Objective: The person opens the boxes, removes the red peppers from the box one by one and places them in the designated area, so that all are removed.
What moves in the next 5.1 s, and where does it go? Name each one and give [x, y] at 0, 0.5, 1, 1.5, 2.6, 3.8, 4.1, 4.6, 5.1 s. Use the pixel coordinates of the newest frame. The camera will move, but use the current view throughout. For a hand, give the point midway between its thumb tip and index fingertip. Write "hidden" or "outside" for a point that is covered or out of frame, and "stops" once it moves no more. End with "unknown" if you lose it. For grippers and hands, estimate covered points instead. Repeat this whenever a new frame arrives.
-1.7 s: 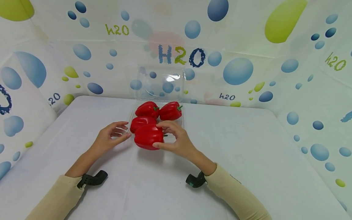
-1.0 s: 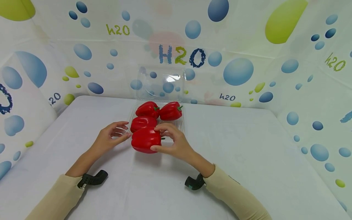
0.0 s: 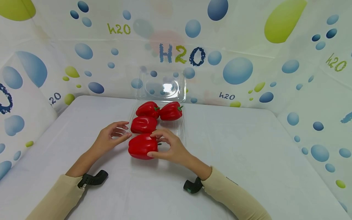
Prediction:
red bell pepper: [143, 147] [142, 150] [142, 152] stops
right hand: [146, 145] [145, 148] [144, 151] [144, 151] [145, 149] [150, 139] [151, 138] [152, 136] [151, 133]

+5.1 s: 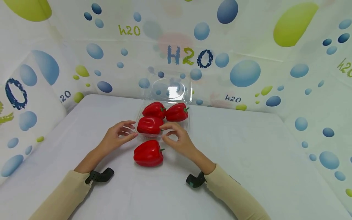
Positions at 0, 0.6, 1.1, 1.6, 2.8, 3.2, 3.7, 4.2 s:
right hand: [157, 133] [156, 128] [153, 126] [151, 125] [150, 125] [150, 125] [151, 124] [153, 123]

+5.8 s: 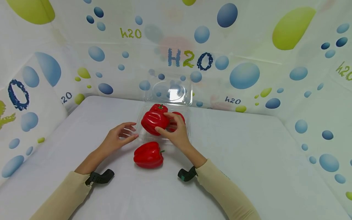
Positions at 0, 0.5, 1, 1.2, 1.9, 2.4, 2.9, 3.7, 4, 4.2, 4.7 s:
red bell pepper: [155, 123] [155, 123] [156, 125] [157, 126] [160, 129] [163, 132] [166, 135] [172, 140] [175, 143] [176, 144] [176, 147]
right hand: [157, 121] [158, 121] [159, 123] [160, 124] [163, 127] [167, 129] [169, 131] [176, 136] [179, 138] [180, 139] [179, 142]

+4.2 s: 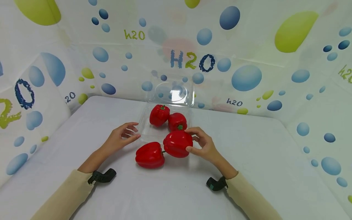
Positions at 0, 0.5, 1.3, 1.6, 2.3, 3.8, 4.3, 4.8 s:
red bell pepper: [178, 144] [178, 148] [179, 150] [180, 150] [179, 151] [172, 156] stops
right hand: [181, 139] [181, 143] [180, 145] [181, 147] [179, 148] [171, 153] stops

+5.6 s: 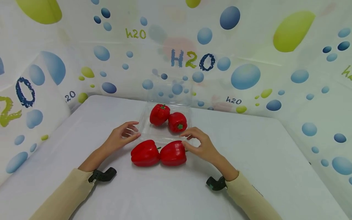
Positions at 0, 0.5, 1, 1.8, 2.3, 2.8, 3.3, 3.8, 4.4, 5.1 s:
right hand: [178, 141] [178, 136] [179, 128] [176, 125] [174, 124] [172, 122] [172, 122] [172, 122] stops

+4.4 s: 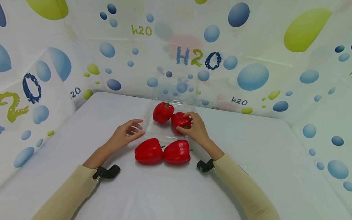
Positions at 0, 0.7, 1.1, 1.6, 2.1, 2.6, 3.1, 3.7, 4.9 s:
red bell pepper: [181, 123] [181, 123] [181, 123] [181, 122] [182, 121] [184, 122] [187, 120] [191, 116] [199, 115]
right hand: [177, 123] [178, 123] [178, 123] [179, 122] [181, 122] [184, 122] [188, 121] [192, 118] [200, 115]

